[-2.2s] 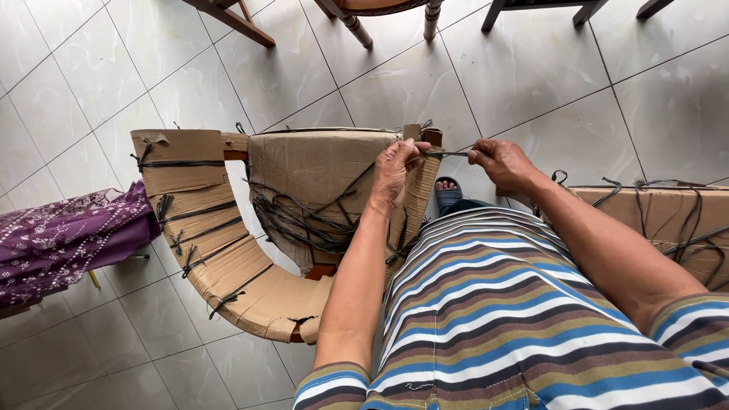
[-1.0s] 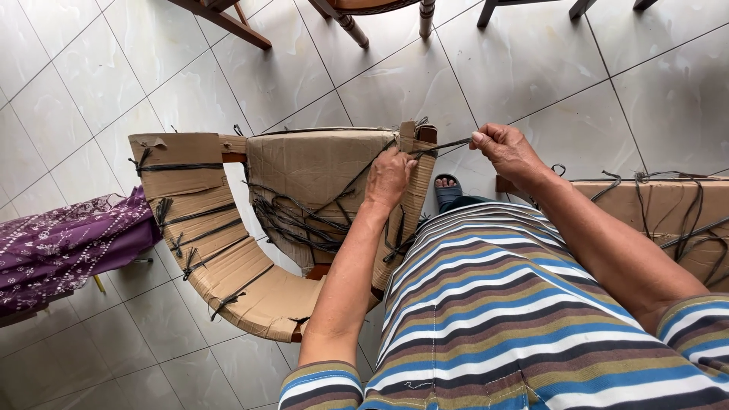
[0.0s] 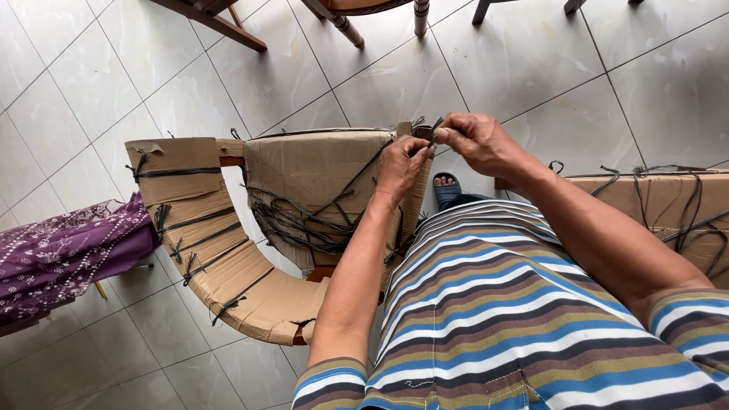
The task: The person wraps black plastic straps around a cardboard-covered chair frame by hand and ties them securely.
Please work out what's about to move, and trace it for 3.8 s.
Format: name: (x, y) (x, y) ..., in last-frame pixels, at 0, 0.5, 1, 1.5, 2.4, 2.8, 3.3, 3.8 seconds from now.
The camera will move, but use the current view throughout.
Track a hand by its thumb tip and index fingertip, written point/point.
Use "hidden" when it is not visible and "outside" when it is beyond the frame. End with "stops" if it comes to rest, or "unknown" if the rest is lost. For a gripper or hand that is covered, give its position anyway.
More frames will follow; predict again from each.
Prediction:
black plastic strap: (429, 141) (423, 136) (413, 133) (413, 135) (415, 143) (417, 143) (422, 145) (425, 149)
left hand: (433, 149)/(432, 143) (429, 143)/(427, 143) (419, 137)/(420, 144) (420, 137)/(421, 144) (419, 150)/(410, 134) (415, 152)/(410, 135) (420, 155)/(420, 148) (408, 162)/(407, 158)
right hand: (439, 127)/(436, 138) (431, 139)/(427, 141) (422, 145)/(421, 142) (423, 151)/(418, 142) (426, 151)/(420, 143) (423, 149)/(423, 149) (425, 144)/(423, 148) (441, 137)/(445, 144)

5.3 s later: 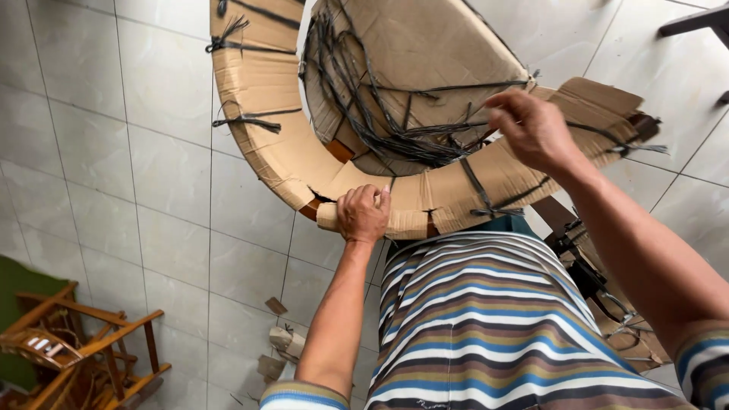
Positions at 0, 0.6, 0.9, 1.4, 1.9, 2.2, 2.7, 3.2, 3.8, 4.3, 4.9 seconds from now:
cardboard-wrapped wooden chair: (382, 108) (363, 115) (362, 117) (369, 115) (373, 100) (370, 79) stops
black plastic strap: hidden hidden (365, 74) (353, 81) (375, 173) (427, 202) (525, 241) (506, 224) (490, 164) (482, 134) (563, 195)
left hand: (386, 190)/(377, 197) (372, 185)/(366, 190) (364, 180)/(360, 185) (367, 186)/(363, 192) (338, 173)/(361, 159) (363, 144)/(384, 164) (457, 190)/(447, 209) (507, 202)/(487, 213) (474, 139)/(472, 150) (484, 119)/(487, 130) (560, 160)/(551, 167)
right hand: (493, 116)/(487, 104) (379, 113)/(376, 100) (364, 95)/(361, 83) (366, 88)/(357, 79) (389, 167)/(371, 158) (468, 219)/(455, 216) (612, 283)/(614, 278) (522, 245)/(504, 246) (519, 192)/(515, 194) (507, 190)/(500, 200) (568, 211)/(553, 220)

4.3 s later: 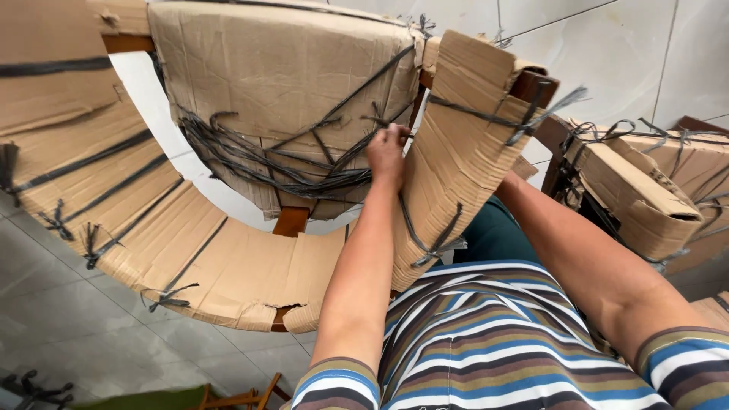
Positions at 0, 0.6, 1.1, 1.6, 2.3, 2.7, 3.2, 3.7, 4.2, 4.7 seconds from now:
black plastic strap: (404, 134) (496, 218) (484, 229) (463, 212) (512, 221) (541, 203) (486, 197) (459, 181) (467, 190) (465, 198)
left hand: (395, 123)/(406, 129) (460, 201)/(459, 205) (496, 225)/(478, 231) (477, 206)/(471, 230) (482, 190)/(482, 193) (480, 189)/(469, 194) (483, 193)/(458, 203) (459, 158)/(456, 173) (455, 209)/(445, 199) (473, 215)/(456, 194)
right hand: (466, 174)/(467, 185) (516, 226)/(510, 232) (493, 239)/(493, 243) (489, 221)/(474, 207) (598, 252)/(579, 248) (663, 211)/(638, 211) (486, 214)/(487, 176) (462, 195)/(472, 189) (476, 181)/(475, 186) (471, 194)/(469, 200)

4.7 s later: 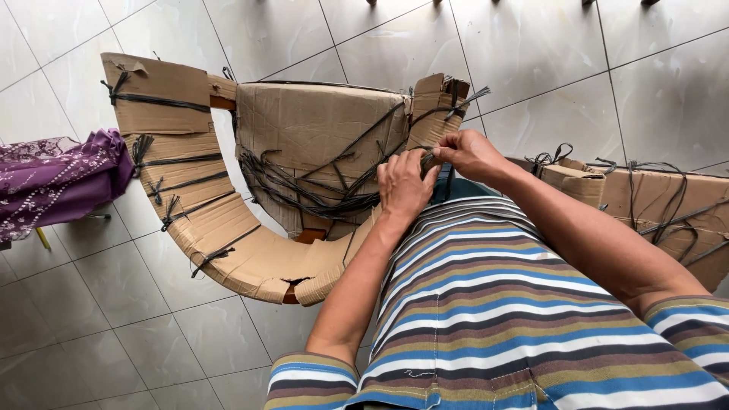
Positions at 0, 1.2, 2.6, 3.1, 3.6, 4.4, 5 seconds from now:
black plastic strap: (429, 158) (460, 159) (423, 133) (427, 134) (424, 143) (429, 149) (434, 153)
left hand: (436, 170)/(423, 155) (442, 148)/(446, 154) (431, 143)/(434, 146) (434, 158)/(420, 136) (429, 160)/(424, 137) (437, 162)/(432, 159) (427, 168)/(425, 169)
right hand: (433, 154)/(434, 162) (506, 161)/(505, 176) (436, 154)/(441, 152) (438, 146)/(436, 143) (439, 154)/(444, 156) (437, 154)/(437, 160) (448, 141)/(453, 147)

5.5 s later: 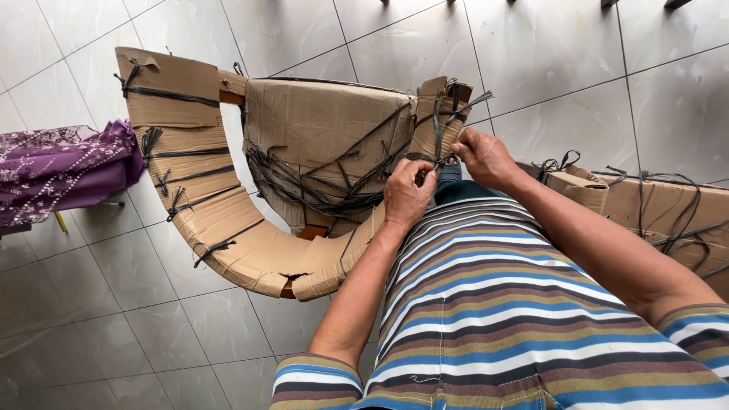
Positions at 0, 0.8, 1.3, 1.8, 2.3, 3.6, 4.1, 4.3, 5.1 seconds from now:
cardboard-wrapped wooden chair: (296, 167) (296, 167) (297, 169) (305, 180) (303, 188) (292, 194) (287, 194) (288, 195) (309, 191)
black plastic strap: hidden hidden hidden hidden hidden hidden (284, 201) (295, 199) (266, 225)
left hand: (431, 174)/(429, 170) (436, 172)/(432, 181) (425, 182)/(407, 167) (327, 249)/(326, 246) (251, 271)/(223, 284) (240, 262)/(229, 275) stops
right hand: (454, 145)/(460, 151) (451, 148)/(456, 157) (476, 126)/(475, 131) (472, 159)/(469, 159) (386, 211)/(380, 215) (338, 200)/(343, 197) (300, 215)/(289, 210) (303, 212)/(299, 204) (269, 230)/(264, 210)

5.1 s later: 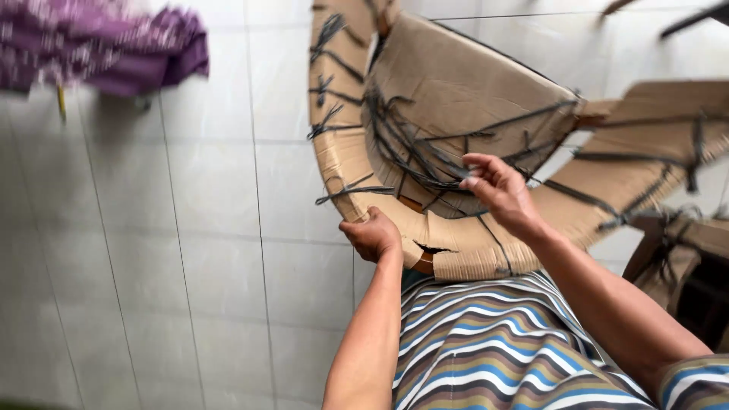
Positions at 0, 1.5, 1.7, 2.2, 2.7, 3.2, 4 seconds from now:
cardboard-wrapped wooden chair: (450, 154) (436, 136) stops
black plastic strap: (465, 174) (500, 303) (501, 297) (544, 302) (567, 338) (666, 307) (551, 316)
left hand: (372, 210)/(350, 220) (505, 287)/(507, 298) (501, 274)/(505, 289) (507, 239)/(509, 248) (483, 203)/(486, 195) (497, 176)/(509, 178) (563, 280)/(561, 306)
right hand: (469, 181)/(466, 156) (521, 324)/(538, 287) (517, 316)/(506, 298) (577, 336)/(565, 334) (618, 347)/(608, 353) (686, 328)/(668, 328) (571, 316)/(554, 314)

